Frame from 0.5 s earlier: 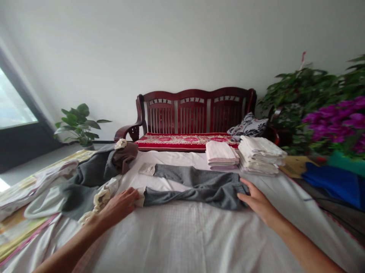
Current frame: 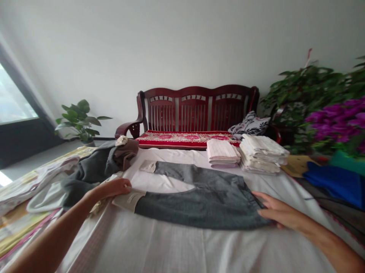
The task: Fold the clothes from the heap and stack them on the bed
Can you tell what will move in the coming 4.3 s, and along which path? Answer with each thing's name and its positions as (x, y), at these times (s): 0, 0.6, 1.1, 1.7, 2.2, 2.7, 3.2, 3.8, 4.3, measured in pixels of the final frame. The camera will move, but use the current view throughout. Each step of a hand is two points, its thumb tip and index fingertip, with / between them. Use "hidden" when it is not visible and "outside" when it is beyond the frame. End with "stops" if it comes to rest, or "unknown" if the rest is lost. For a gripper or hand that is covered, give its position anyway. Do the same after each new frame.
left hand: (130, 190)/(130, 189) (148, 166)/(142, 166) (143, 163)/(143, 158) (201, 182)/(201, 171) (158, 167)/(158, 161) (183, 186)/(183, 173) (177, 209)/(176, 189) (152, 201)/(154, 191) (204, 190)/(203, 179)
right hand: (258, 206)/(250, 191) (237, 176)/(241, 179) (241, 175)/(243, 174) (216, 181)/(217, 172) (217, 181)/(220, 171) (217, 179)/(220, 171) (203, 190)/(205, 178) (225, 183)/(228, 175) (206, 217)/(200, 197)

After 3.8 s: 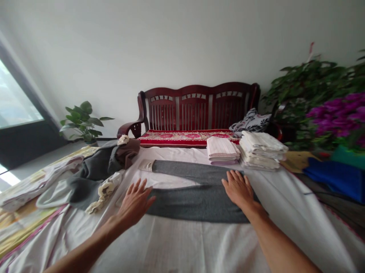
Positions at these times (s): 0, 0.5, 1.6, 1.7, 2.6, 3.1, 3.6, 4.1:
left hand: (154, 197)/(155, 187) (203, 186)/(203, 176) (178, 175)/(175, 167) (172, 173)/(169, 165) (179, 168)/(178, 161) (164, 161)/(161, 157) (152, 173)/(154, 166) (118, 209)/(132, 201)
right hand: (224, 179)/(227, 172) (205, 211)/(200, 192) (223, 179)/(227, 170) (223, 179)/(227, 170) (224, 180)/(223, 171) (223, 180)/(223, 171) (223, 179)/(223, 170) (228, 178)/(224, 174)

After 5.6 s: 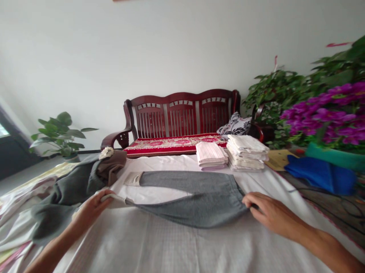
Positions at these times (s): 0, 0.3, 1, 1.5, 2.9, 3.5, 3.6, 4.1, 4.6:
gray pants with cream cuffs: (193, 199) (188, 183) (187, 180) (188, 181) (189, 182) (192, 183) (192, 183) (188, 182) (188, 182)
right hand: (253, 207)/(248, 208) (236, 171)/(233, 171) (227, 170)/(226, 169) (226, 170)/(226, 173) (226, 171)/(228, 172) (207, 180)/(208, 174) (209, 181)/(212, 172) (208, 183)/(208, 173) (209, 184)/(208, 174)

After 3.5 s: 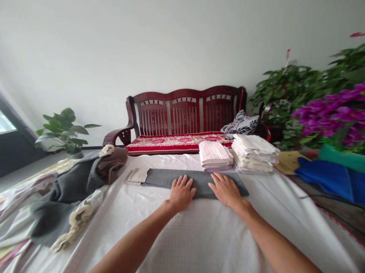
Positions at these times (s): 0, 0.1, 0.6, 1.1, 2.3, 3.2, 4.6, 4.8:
gray pants with cream cuffs: (194, 184) (194, 184) (190, 183) (190, 183) (188, 183) (188, 182) (187, 192) (187, 191)
left hand: (194, 188)/(193, 180) (193, 191)/(190, 179) (175, 177)/(174, 168) (136, 170)/(136, 168) (156, 175)/(157, 168) (131, 173)/(132, 170) (117, 195)/(119, 193) (114, 197)/(118, 194)
right hand: (211, 182)/(212, 175) (213, 183)/(216, 173) (212, 185)/(211, 174) (212, 185)/(211, 175) (210, 188)/(206, 178) (239, 178)/(235, 177) (254, 202)/(247, 207) (259, 205)/(248, 207)

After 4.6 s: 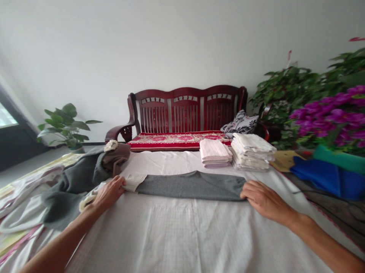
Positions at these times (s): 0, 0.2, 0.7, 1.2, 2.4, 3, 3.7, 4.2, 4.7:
gray pants with cream cuffs: (188, 186) (189, 185) (189, 187) (188, 186) (184, 186) (202, 185) (211, 185) (215, 186) (213, 187)
left hand: (122, 188)/(124, 186) (119, 189)/(123, 187) (182, 182)/(186, 174) (171, 189)/(171, 176) (137, 172)/(134, 174) (191, 182)/(191, 172) (193, 187)/(193, 174) (203, 192)/(202, 179) (202, 194)/(203, 180)
right hand: (251, 195)/(244, 199) (255, 198)/(245, 200) (202, 180)/(198, 170) (220, 181)/(217, 172) (193, 183)/(190, 175) (187, 169)/(182, 172) (224, 168)/(221, 164) (237, 175)/(235, 166) (229, 178)/(227, 169)

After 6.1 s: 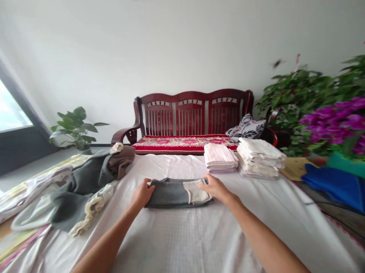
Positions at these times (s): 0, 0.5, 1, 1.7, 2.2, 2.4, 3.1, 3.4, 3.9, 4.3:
gray pants with cream cuffs: (179, 193) (180, 193) (179, 194) (183, 190) (191, 194) (192, 192) stops
right hand: (201, 184)/(202, 178) (185, 190)/(185, 179) (191, 187)/(190, 176) (172, 197)/(174, 185) (191, 173)/(184, 179) (190, 183)/(189, 179) (205, 188)/(203, 175) (205, 189)/(205, 178) (204, 189)/(209, 175) (205, 185)/(213, 171)

